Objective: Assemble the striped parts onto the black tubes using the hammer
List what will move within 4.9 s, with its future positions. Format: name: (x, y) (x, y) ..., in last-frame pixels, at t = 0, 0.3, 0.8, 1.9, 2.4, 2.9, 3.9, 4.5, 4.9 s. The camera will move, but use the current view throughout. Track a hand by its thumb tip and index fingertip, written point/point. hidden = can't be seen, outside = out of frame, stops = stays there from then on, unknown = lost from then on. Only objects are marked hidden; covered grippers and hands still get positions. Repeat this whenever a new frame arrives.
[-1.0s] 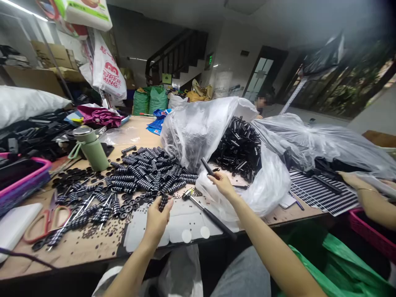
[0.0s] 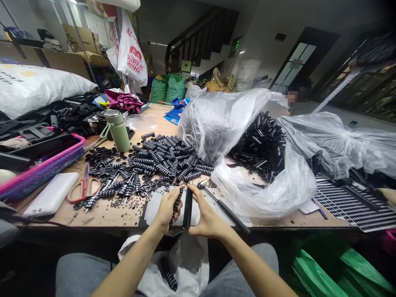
small hammer with black grip: (223, 206) (223, 206) (223, 206) (196, 218) (222, 200) (223, 205) stops
black-and-white striped part: (176, 205) (178, 211) (180, 217) (173, 210) (190, 243) hidden hidden hidden hidden
black plastic tube: (187, 209) (185, 209) (184, 213) (172, 208) (190, 241) hidden hidden hidden hidden
left hand: (181, 190)/(184, 187) (184, 190)/(187, 192) (186, 194)/(190, 197) (194, 220)/(193, 201) (183, 215)/(187, 206) (162, 182)/(165, 184) (159, 199)/(163, 195) (138, 179)/(138, 180) (147, 176)/(149, 168)
right hand: (190, 228)/(190, 186) (183, 229)/(188, 187) (182, 232)/(189, 192) (200, 224)/(198, 229) (220, 202)/(224, 207) (209, 197)/(208, 194) (183, 196)/(181, 192) (167, 178)/(169, 181) (167, 178)/(166, 182)

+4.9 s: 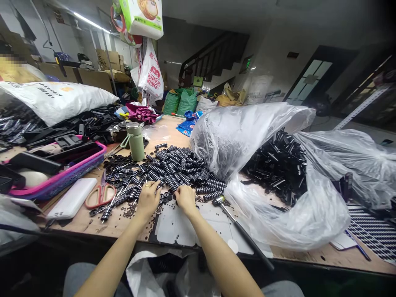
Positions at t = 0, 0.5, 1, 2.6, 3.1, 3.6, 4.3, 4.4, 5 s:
black-and-white striped part: (158, 186) (177, 215) (188, 220) (181, 216) (197, 213) (188, 206) (189, 217) (189, 221) (191, 231)
black plastic tube: hidden hidden hidden hidden hidden (245, 181) (202, 218) (196, 226) (195, 228)
left hand: (160, 189)/(162, 181) (179, 221)/(184, 210) (192, 221)/(193, 212) (187, 217)/(190, 209) (203, 216)/(202, 205) (201, 206)/(199, 208) (198, 206)/(196, 199) (192, 202)/(196, 199) (197, 208)/(200, 213)
right hand: (178, 192)/(177, 196) (198, 211)/(198, 214) (195, 215)/(197, 211) (191, 214)/(185, 210) (216, 212)/(209, 204) (243, 182)/(241, 184) (198, 242)/(205, 196) (194, 250)/(200, 201) (193, 249)/(198, 206)

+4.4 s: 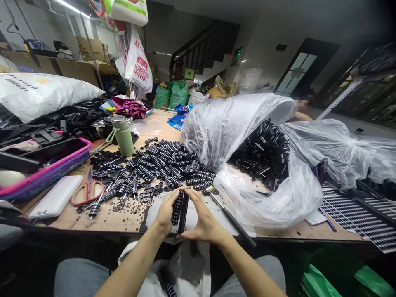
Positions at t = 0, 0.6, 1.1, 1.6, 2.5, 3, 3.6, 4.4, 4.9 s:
small hammer with black grip: (228, 214) (228, 214) (228, 214) (212, 228) (233, 227) stops
black-and-white striped part: (177, 209) (180, 218) (187, 210) (187, 211) hidden hidden hidden hidden hidden
black plastic tube: (183, 213) (183, 215) (189, 207) (188, 209) hidden hidden hidden hidden hidden
black-and-white striped part: hidden hidden hidden hidden hidden hidden hidden (185, 204) (196, 205)
left hand: (180, 191)/(184, 188) (185, 197)/(188, 201) (182, 215)/(190, 207) (181, 215)/(187, 206) unknown
right hand: (182, 234)/(187, 190) (182, 234)/(186, 194) (205, 215)/(210, 202) (214, 228)/(214, 239) (309, 199)/(310, 195) (273, 177)/(268, 175) (213, 176)/(215, 175) (204, 215)/(201, 211) (263, 193)/(265, 191)

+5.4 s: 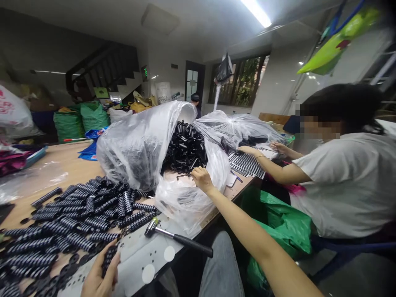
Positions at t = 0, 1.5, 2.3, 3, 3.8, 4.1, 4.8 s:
small hammer with black grip: (178, 238) (178, 238) (178, 238) (133, 267) (154, 244) stops
black-and-white striped part: (109, 257) (110, 287) (128, 262) (110, 287) hidden hidden hidden
black plastic tube: (184, 175) (118, 275) (132, 255) (110, 282) hidden hidden hidden
left hand: (120, 252)/(117, 244) (117, 247)/(124, 249) (123, 273)/(133, 254) (144, 272)/(137, 249) unknown
right hand: (191, 177)/(190, 177) outside/(116, 242) (160, 251)/(165, 230) (136, 272)/(142, 282) (203, 166)/(207, 160) (226, 160)/(232, 154) (185, 172)/(183, 169)

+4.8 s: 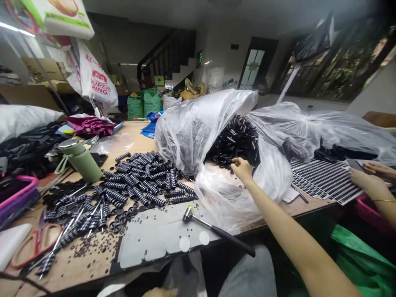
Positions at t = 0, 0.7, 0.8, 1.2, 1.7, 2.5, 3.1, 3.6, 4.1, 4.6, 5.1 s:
small hammer with black grip: (215, 230) (215, 230) (215, 230) (215, 230) (215, 230) (215, 230) (209, 215) (195, 247) (199, 235) (172, 244) (169, 246)
black plastic tube: hidden (173, 243) (188, 244) (196, 236) (194, 235) (162, 236) (172, 228) (169, 224) (172, 225) (156, 232) (153, 230)
black-and-white striped part: hidden hidden hidden hidden (149, 209) (157, 240) (170, 230) (167, 227) (171, 229) (155, 236) (153, 232)
left hand: (177, 274)/(178, 260) (168, 224)/(170, 227) (156, 201)/(153, 196) (157, 197)/(152, 189) (150, 198)/(154, 194) (163, 213)/(168, 216) (164, 237)/(174, 225) (161, 239)/(173, 228) (162, 236)/(173, 222) (184, 251)/(179, 224) (179, 241)/(179, 218)
right hand: (233, 169)/(230, 164) (171, 274)/(171, 223) (183, 268)/(184, 224) (193, 257)/(195, 215) (189, 262)/(193, 214) (156, 269)/(163, 210) (202, 219)/(203, 211) (197, 243)/(200, 254) (194, 233)/(200, 248) (166, 249)/(170, 256) (162, 249)/(166, 250)

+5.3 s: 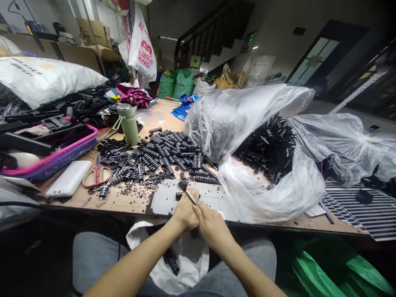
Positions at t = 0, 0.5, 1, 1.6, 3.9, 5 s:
small hammer with black grip: (197, 206) (226, 214) stops
black-and-white striped part: hidden hidden hidden (173, 172) (182, 205) (187, 207)
left hand: (199, 208)/(201, 193) (180, 249)/(190, 243) (171, 171)/(168, 168) (175, 164)/(174, 159) (193, 200)/(189, 203) (194, 186)/(195, 191)
right hand: (196, 207)/(196, 212) (200, 226)/(199, 229) unknown

